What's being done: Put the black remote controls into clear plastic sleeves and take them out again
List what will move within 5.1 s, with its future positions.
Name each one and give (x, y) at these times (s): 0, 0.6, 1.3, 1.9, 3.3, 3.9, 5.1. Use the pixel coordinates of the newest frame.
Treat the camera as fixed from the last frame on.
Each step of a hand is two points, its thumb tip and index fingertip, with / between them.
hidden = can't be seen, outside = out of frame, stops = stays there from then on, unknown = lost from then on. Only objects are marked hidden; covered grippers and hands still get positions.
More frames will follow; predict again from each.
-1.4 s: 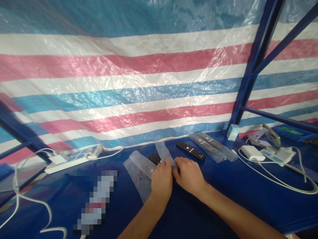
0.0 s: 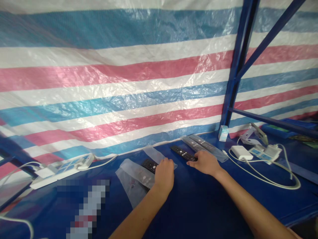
black remote control: (184, 154) (191, 162) (187, 163) (181, 166) (186, 149) (187, 151) (187, 151)
black remote control: (151, 166) (151, 166) (151, 166) (151, 166) (151, 166) (152, 172) (178, 173)
clear plastic sleeve: (157, 155) (153, 152) (154, 153) (160, 155) (185, 148) (187, 152) (187, 152)
clear plastic sleeve: (139, 173) (139, 173) (139, 173) (139, 173) (136, 174) (137, 172) (148, 160)
left hand: (168, 165)/(170, 166) (164, 155)/(165, 157) (165, 157)/(167, 161) (176, 161)/(179, 166) (157, 183)/(156, 183) (153, 184)/(156, 187) (157, 166)/(160, 173)
right hand: (188, 161)/(195, 163) (203, 167)/(210, 169) (196, 169)/(203, 170) (182, 171)/(187, 170) (189, 153)/(195, 154) (167, 179)/(171, 176) (197, 178)/(202, 179)

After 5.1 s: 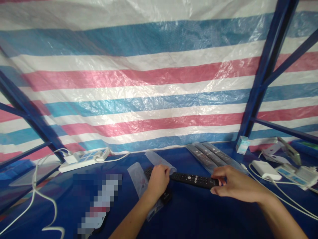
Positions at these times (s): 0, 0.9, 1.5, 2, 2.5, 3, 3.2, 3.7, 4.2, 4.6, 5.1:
black remote control: (194, 180) (177, 175) (173, 173) (173, 174) (177, 167) (193, 161) stops
black remote control: (164, 195) (164, 195) (164, 195) (164, 195) (164, 195) (164, 195) (157, 184) (161, 180) (176, 170) (180, 176) (178, 186)
clear plastic sleeve: (160, 161) (162, 165) (168, 169) (174, 175) (177, 166) (194, 162) stops
clear plastic sleeve: (140, 183) (140, 183) (140, 183) (140, 183) (140, 183) (142, 186) (141, 185) (142, 180) (153, 168) (149, 164) (149, 165)
left hand: (168, 169)/(171, 177) (176, 176)/(181, 181) (182, 181)/(187, 189) (180, 189)/(183, 190) (157, 202)/(158, 201) (155, 205)/(153, 204) (150, 207)/(150, 212) (154, 196)/(158, 201) (159, 182)/(162, 186) (154, 173)/(156, 177) (156, 174)/(159, 178)
right hand: (213, 189)/(218, 191) (185, 186)/(190, 187) (189, 187)/(194, 184) (193, 180)/(188, 174) (184, 173)/(189, 173) (172, 182)/(179, 177) (160, 200)/(170, 191) (168, 188)/(174, 184) (183, 179)/(188, 180) (189, 181)/(196, 186) (188, 192)/(195, 193)

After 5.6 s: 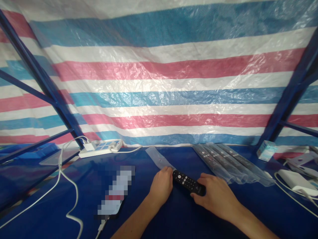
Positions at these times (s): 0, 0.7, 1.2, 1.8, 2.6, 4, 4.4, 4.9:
black remote control: (188, 183) (178, 179) (177, 175) (177, 173) (196, 159) (198, 161) stops
clear plastic sleeve: (160, 160) (163, 163) (175, 170) (175, 169) (195, 158) (198, 161) stops
left hand: (170, 172)/(173, 177) (176, 177)/(178, 181) (189, 192)/(192, 197) outside/(192, 233) (205, 235)/(193, 228) (201, 227)/(191, 222) (201, 225)/(190, 222) (199, 224)/(191, 222)
right hand: (194, 191)/(199, 192) (189, 195)/(194, 190) (192, 184)/(193, 189) (177, 182)/(185, 181) (192, 170)/(194, 173) (188, 182)/(189, 185) (187, 183)/(187, 186) (185, 184)/(186, 186)

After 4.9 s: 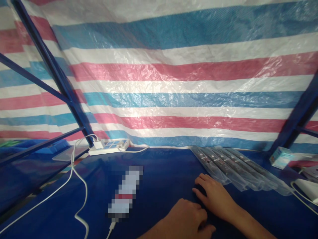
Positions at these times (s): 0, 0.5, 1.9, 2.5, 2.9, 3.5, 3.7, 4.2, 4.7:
black remote control: (209, 165) (209, 165) (190, 185) (190, 186) (189, 180) (194, 181) (194, 182) (203, 173) (202, 175)
clear plastic sleeve: (210, 165) (210, 165) (192, 186) (192, 186) (188, 178) (184, 165) (181, 162) (177, 169) (177, 185)
left hand: (211, 230)/(202, 227) (214, 231)/(203, 227) (163, 165)/(166, 168) (166, 164)/(169, 168) (168, 151)/(168, 152) (172, 134)/(169, 141) (171, 129)/(168, 135) (159, 138)/(157, 144) (174, 169)/(170, 164)
right hand: (195, 187)/(196, 189) (210, 172)/(215, 175) (208, 179)/(214, 189) (211, 176)/(216, 187) (213, 175)/(217, 186) (202, 202)/(207, 192) (201, 197)/(206, 194) (210, 186)/(217, 189) (206, 186)/(212, 188)

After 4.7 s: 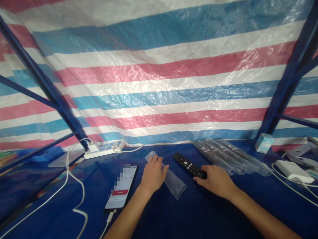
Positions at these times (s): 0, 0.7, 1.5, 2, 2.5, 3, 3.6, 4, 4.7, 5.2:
black remote control: (220, 155) (220, 155) (220, 155) (220, 155) (220, 155) (220, 155) (220, 155) (220, 155) (220, 155) (211, 155)
black remote control: (210, 155) (210, 155) (188, 166) (190, 167) (190, 166) (187, 159) (191, 160) (191, 162) (184, 167) (184, 167)
black remote control: (190, 166) (176, 176) stops
clear plastic sleeve: (221, 157) (221, 157) (221, 157) (221, 157) (221, 157) (221, 157) (221, 157) (221, 157) (221, 157) (211, 154)
clear plastic sleeve: (211, 157) (211, 157) (187, 166) (192, 168) (192, 167) (186, 157) (185, 145) (154, 120) (170, 171) (173, 173)
left hand: (165, 164)/(162, 160) (166, 176)/(165, 169) (174, 153)/(173, 152) (172, 151)/(173, 152) (172, 150)/(173, 152) (172, 131)/(172, 134) (176, 119)/(176, 124) (132, 106)/(132, 111) (152, 152)/(153, 152) (167, 158)/(167, 158)
right hand: (195, 176)/(202, 177) (203, 163)/(210, 162) (194, 177)/(202, 186) (199, 166)/(206, 176) (201, 163)/(209, 174) (203, 161)/(209, 171) (197, 176)/(201, 175) (199, 173)/(205, 177) (204, 163)/(208, 161) (216, 166)/(216, 172)

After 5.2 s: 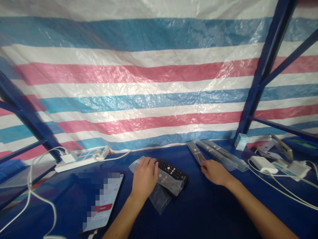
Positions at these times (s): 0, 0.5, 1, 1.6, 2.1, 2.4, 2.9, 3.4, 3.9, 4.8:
black remote control: (199, 156) (190, 163) (192, 163) (187, 159) (189, 158) (190, 157) (190, 159) (188, 159) (191, 157) (186, 172)
clear plastic sleeve: (198, 155) (192, 164) (192, 163) (187, 157) (187, 155) (187, 153) (187, 151) (186, 144) (173, 152) (175, 160)
left hand: (156, 163)/(157, 163) (173, 151)/(172, 153) (169, 151)/(171, 151) (170, 143)/(172, 144) (172, 133)/(172, 137) (172, 131)/(174, 136) (176, 127)/(176, 131) (180, 117)/(181, 122) (149, 128)/(147, 134) (161, 156)/(160, 153)
right hand: (203, 167)/(203, 172) (199, 159)/(208, 170) (201, 158)/(210, 169) (203, 156)/(211, 167) (200, 174)/(203, 169) (199, 174)/(201, 170) (197, 178)/(198, 171) (193, 173)/(195, 171) (199, 170)/(203, 172) (216, 161)/(219, 159)

